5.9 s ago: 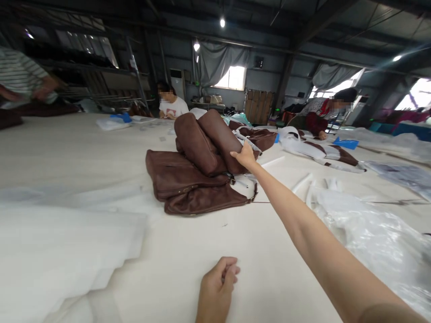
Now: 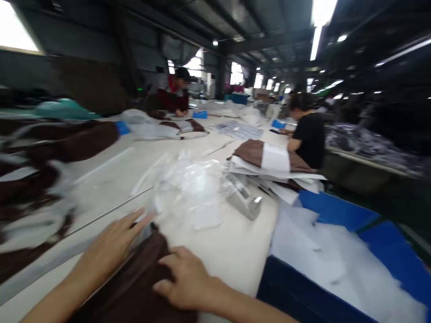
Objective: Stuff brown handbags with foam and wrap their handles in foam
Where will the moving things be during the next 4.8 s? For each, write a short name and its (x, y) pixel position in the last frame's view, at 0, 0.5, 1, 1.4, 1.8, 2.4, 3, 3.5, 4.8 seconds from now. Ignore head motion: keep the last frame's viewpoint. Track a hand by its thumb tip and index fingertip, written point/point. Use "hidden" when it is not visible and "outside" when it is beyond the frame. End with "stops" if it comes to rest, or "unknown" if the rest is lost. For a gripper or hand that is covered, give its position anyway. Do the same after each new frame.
brown leather handbag: (131, 292) outside outside outside hidden hidden hidden hidden hidden
small white foam sheet: hidden hidden hidden hidden hidden (210, 218) (210, 218) (216, 212) (146, 305)

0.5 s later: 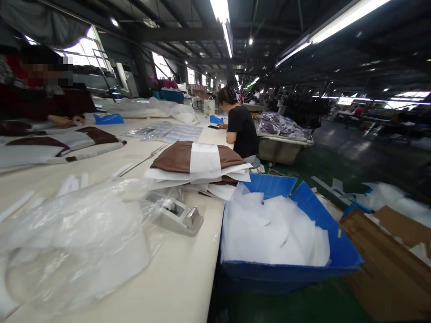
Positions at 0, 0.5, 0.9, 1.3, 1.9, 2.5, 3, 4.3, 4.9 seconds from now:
small white foam sheet: hidden hidden hidden hidden (119, 279) (119, 279) (134, 262) outside outside

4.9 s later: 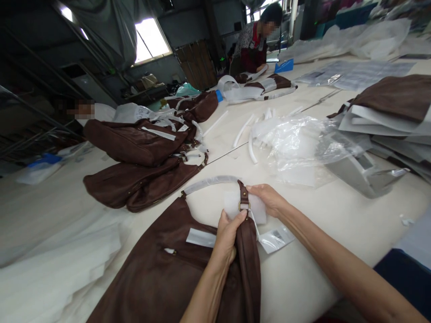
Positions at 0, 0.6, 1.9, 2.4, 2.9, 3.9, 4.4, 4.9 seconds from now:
brown leather handbag: (175, 278) (177, 284) (176, 268) (179, 263) (170, 282) (169, 289) (166, 282) (173, 273)
small white foam sheet: (245, 206) (247, 201) (237, 199) (240, 198) (238, 203) (237, 203) (238, 202) (238, 199)
left hand: (246, 211)/(237, 207) (247, 203)/(247, 202) (232, 195)/(237, 200) (236, 191)/(247, 195) (232, 190)/(243, 198) (229, 190)/(236, 201) (232, 194)/(244, 200) (236, 194)/(245, 195)
right hand: (245, 187)/(246, 195) (249, 204)/(247, 199) (242, 194)/(243, 205) (240, 198)/(238, 202) (236, 210)/(238, 215) (230, 198)/(240, 200) (233, 188)/(241, 192) (242, 203)/(245, 212)

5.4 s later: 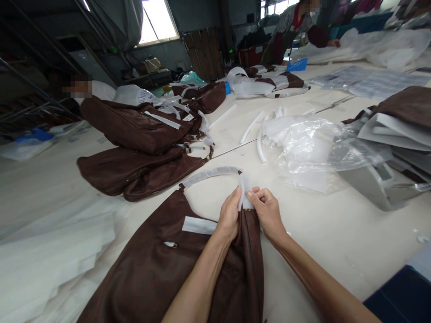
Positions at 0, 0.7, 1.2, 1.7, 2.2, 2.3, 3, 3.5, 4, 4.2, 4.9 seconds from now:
brown leather handbag: (176, 271) (172, 273) (165, 274) (164, 274) (163, 279) (160, 279) (195, 232) (247, 233) (219, 229) (216, 230) (167, 280)
small white foam sheet: (245, 193) (244, 195) (243, 195) (239, 195) (241, 198) (241, 198) (254, 196) (255, 195) (254, 196) (253, 196) (252, 200)
piece of clear tape: hidden hidden hidden hidden hidden hidden hidden hidden (417, 177) outside (313, 203)
left hand: (244, 187)/(253, 189) (247, 189)/(247, 197) (245, 189)/(250, 198) (245, 189)/(247, 199) (246, 193)/(248, 201) (246, 196)/(248, 201) (258, 197)/(253, 205) (259, 196)/(255, 202) (259, 198)/(254, 204) (260, 199)/(255, 203) (256, 200)/(257, 208)
right hand: (249, 193)/(255, 202) (244, 206)/(249, 210) (250, 188)/(249, 192) (244, 188)/(252, 187) (241, 187)/(252, 190) (243, 187)/(253, 191) (262, 191)/(268, 191) (415, 169)/(418, 179) (426, 162)/(417, 162) outside (321, 204)/(324, 213)

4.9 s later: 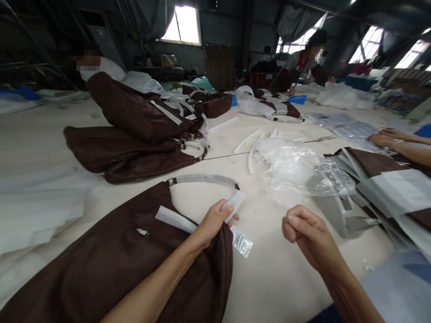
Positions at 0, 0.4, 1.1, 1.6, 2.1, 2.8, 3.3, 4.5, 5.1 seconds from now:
brown leather handbag: (131, 265) (130, 265) (124, 267) (134, 256) (150, 231) (153, 234) (143, 315) (201, 307) (216, 294)
small white foam sheet: (233, 205) (236, 205) (235, 207) (236, 209) (236, 209) (240, 211) (256, 186) stops
piece of clear tape: (285, 215) (234, 208) hidden hidden hidden hidden hidden hidden hidden
left hand: (236, 204)/(236, 214) (235, 205)/(234, 213) (229, 199)/(232, 212) (232, 201)/(236, 211) (233, 199)/(239, 196) (220, 193)/(231, 198) (147, 204)/(151, 199) (164, 204)/(162, 218) (209, 214)/(203, 219)
right hand: (290, 216)/(292, 226) (236, 206)/(241, 216) (237, 209)/(238, 215) (236, 208)/(236, 214) (233, 205)/(233, 209) (235, 204)/(239, 207) (261, 204)/(264, 202) (222, 302)/(205, 268) (207, 296)/(200, 268)

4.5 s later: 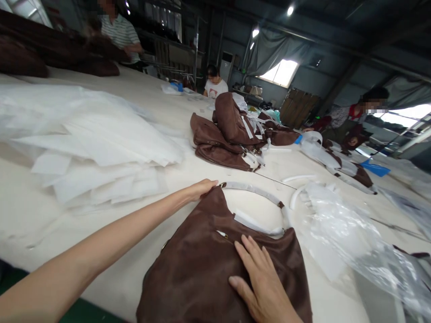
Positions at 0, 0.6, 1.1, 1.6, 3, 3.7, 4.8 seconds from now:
brown leather handbag: (219, 269) (236, 267) (232, 269) (229, 273) (214, 273) (217, 266) (225, 263)
small white foam sheet: (328, 260) (328, 260) (328, 260) (358, 273) (239, 201) (243, 199) (248, 200)
left hand: (226, 182)/(218, 191) (251, 210)/(243, 211) (248, 209)/(240, 211) (248, 207)/(242, 210) (239, 203)/(230, 191) (243, 201)/(236, 193) (248, 202)/(247, 201)
right hand: (234, 279)/(234, 244) (237, 259)/(235, 238) (328, 267)/(326, 254) (374, 281)/(367, 273) (252, 197)/(248, 195) (247, 199)/(245, 195) (258, 210)/(253, 209)

